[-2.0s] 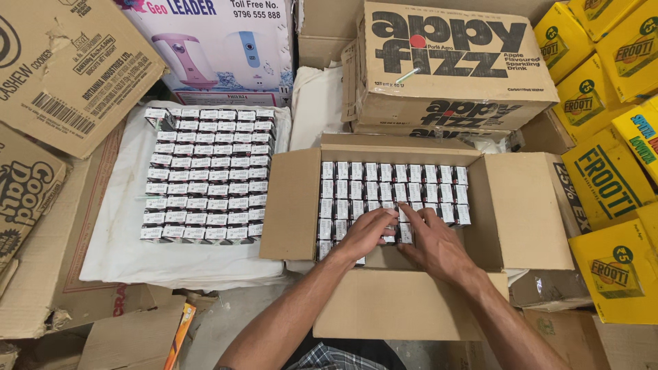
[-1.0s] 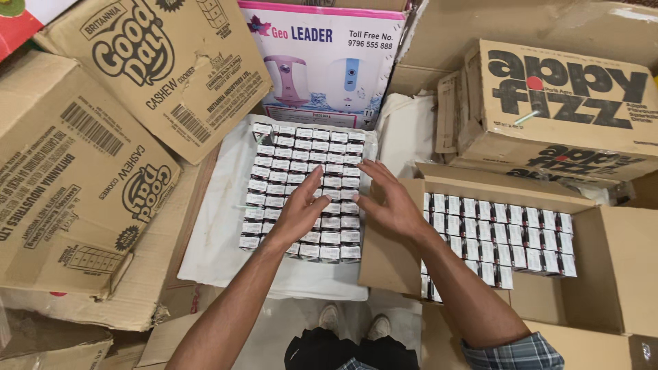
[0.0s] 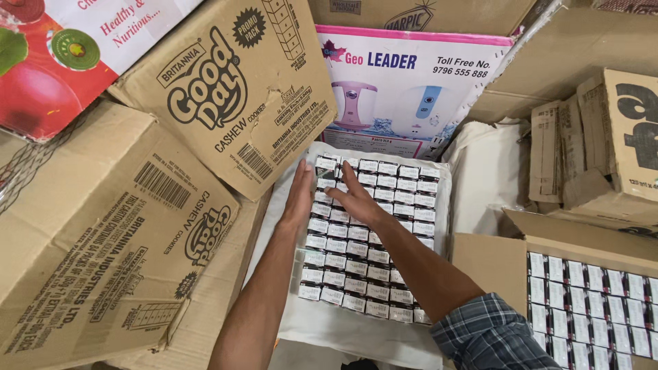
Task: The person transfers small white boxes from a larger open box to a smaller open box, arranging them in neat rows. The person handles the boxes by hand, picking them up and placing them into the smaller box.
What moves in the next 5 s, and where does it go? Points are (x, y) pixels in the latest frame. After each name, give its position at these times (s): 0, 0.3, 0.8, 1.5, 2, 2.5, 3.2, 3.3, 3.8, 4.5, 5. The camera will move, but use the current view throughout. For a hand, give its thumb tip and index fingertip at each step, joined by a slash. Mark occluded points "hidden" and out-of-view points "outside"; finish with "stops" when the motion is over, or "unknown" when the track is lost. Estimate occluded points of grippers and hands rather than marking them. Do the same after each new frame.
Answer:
small white-topped drink carton: (325, 165) (328, 167) (363, 190) (519, 237) outside outside outside outside outside outside outside
left hand: (310, 165)/(303, 159) (304, 164)/(304, 157) (340, 203)/(342, 187) (515, 261)/(528, 243) outside outside outside outside outside outside (491, 347)/(496, 325)
right hand: (325, 189)/(345, 162) (319, 187)/(339, 159) (360, 199)/(368, 174) (528, 264)/(533, 226) outside outside outside outside outside outside (531, 349)/(522, 303)

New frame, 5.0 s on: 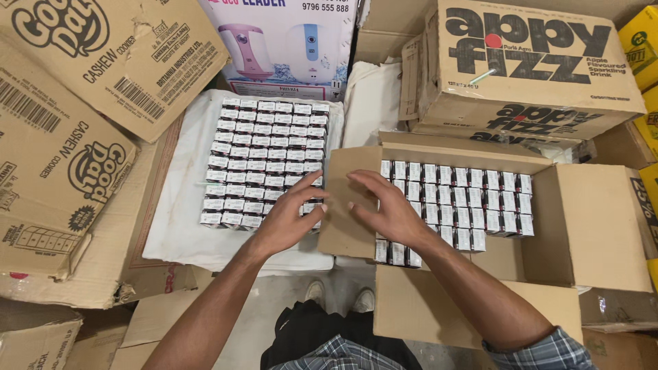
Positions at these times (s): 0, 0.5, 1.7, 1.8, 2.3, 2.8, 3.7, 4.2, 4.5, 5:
small white-topped drink carton: (313, 224) (310, 224) (318, 204) (330, 200) (434, 211) (511, 238) (499, 242) (497, 242) stops
left hand: (323, 211)/(331, 197) (304, 235)/(303, 220) (309, 216)/(308, 194) (322, 213)/(322, 188) (426, 230)/(447, 193) (509, 255)/(526, 227) (500, 253)/(504, 229) (497, 255)/(503, 229) (492, 251)/(498, 226) (448, 226)/(457, 205)
right hand: (354, 209)/(348, 176) (319, 230)/(311, 210) (325, 219)/(316, 194) (337, 215)/(330, 186) (452, 220)/(456, 186) (543, 238)/(537, 222) (517, 251)/(516, 222) (515, 250)/(514, 229) (507, 235)/(509, 224) (464, 219)/(457, 200)

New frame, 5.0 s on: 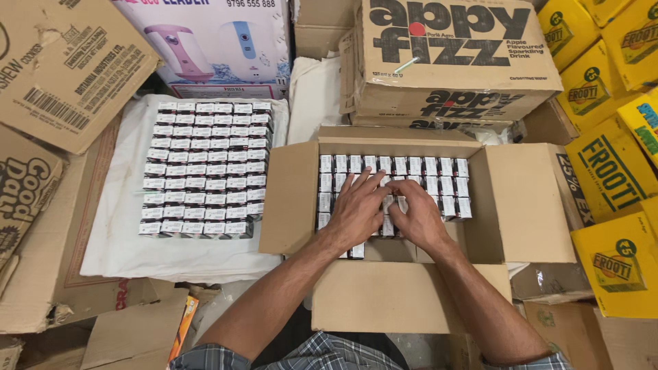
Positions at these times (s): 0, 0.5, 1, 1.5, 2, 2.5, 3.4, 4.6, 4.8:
small white-topped drink carton: (255, 209) (254, 209) (253, 210) (256, 210) (252, 209) (243, 195) (381, 191) (456, 224) (455, 226)
left hand: (380, 214)/(388, 193) (292, 187)/(295, 170) (247, 209)/(247, 198) (246, 221)/(245, 205) (245, 218)/(243, 204) (237, 205)/(233, 188) (374, 207)/(382, 175) (448, 238)/(451, 215) (446, 238)/(450, 215)
right hand: (395, 205)/(388, 187) (312, 181)/(304, 160) (249, 206)/(245, 199) (262, 216)/(257, 204) (258, 217)/(249, 203) (250, 212)/(242, 187) (381, 213)/(391, 178) (463, 236)/(461, 212) (460, 237)/(458, 208)

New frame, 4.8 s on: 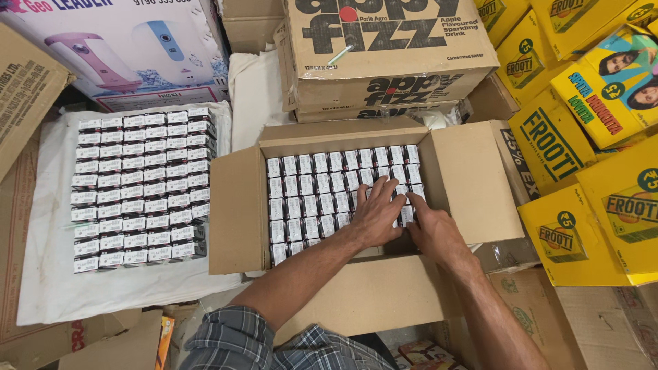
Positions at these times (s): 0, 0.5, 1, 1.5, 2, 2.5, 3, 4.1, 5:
small white-topped drink carton: (200, 211) (200, 211) (200, 211) (200, 211) (199, 211) (198, 211) (213, 211) (214, 145) (404, 169)
left hand: (398, 228)/(399, 205) (392, 232)/(398, 208) (383, 230)/(389, 205) (341, 232)/(350, 205) (216, 213)/(228, 185) (172, 223)/(173, 209) (190, 224)/(188, 209) (173, 172)/(158, 155) (401, 187)/(380, 172)
right hand: (411, 226)/(407, 197) (409, 224)/(403, 191) (409, 228)/(408, 196) (365, 229)/(371, 199) (240, 226)/(242, 186) (171, 222)/(167, 204) (196, 224)/(195, 205) (193, 163)/(191, 138) (397, 194)/(430, 143)

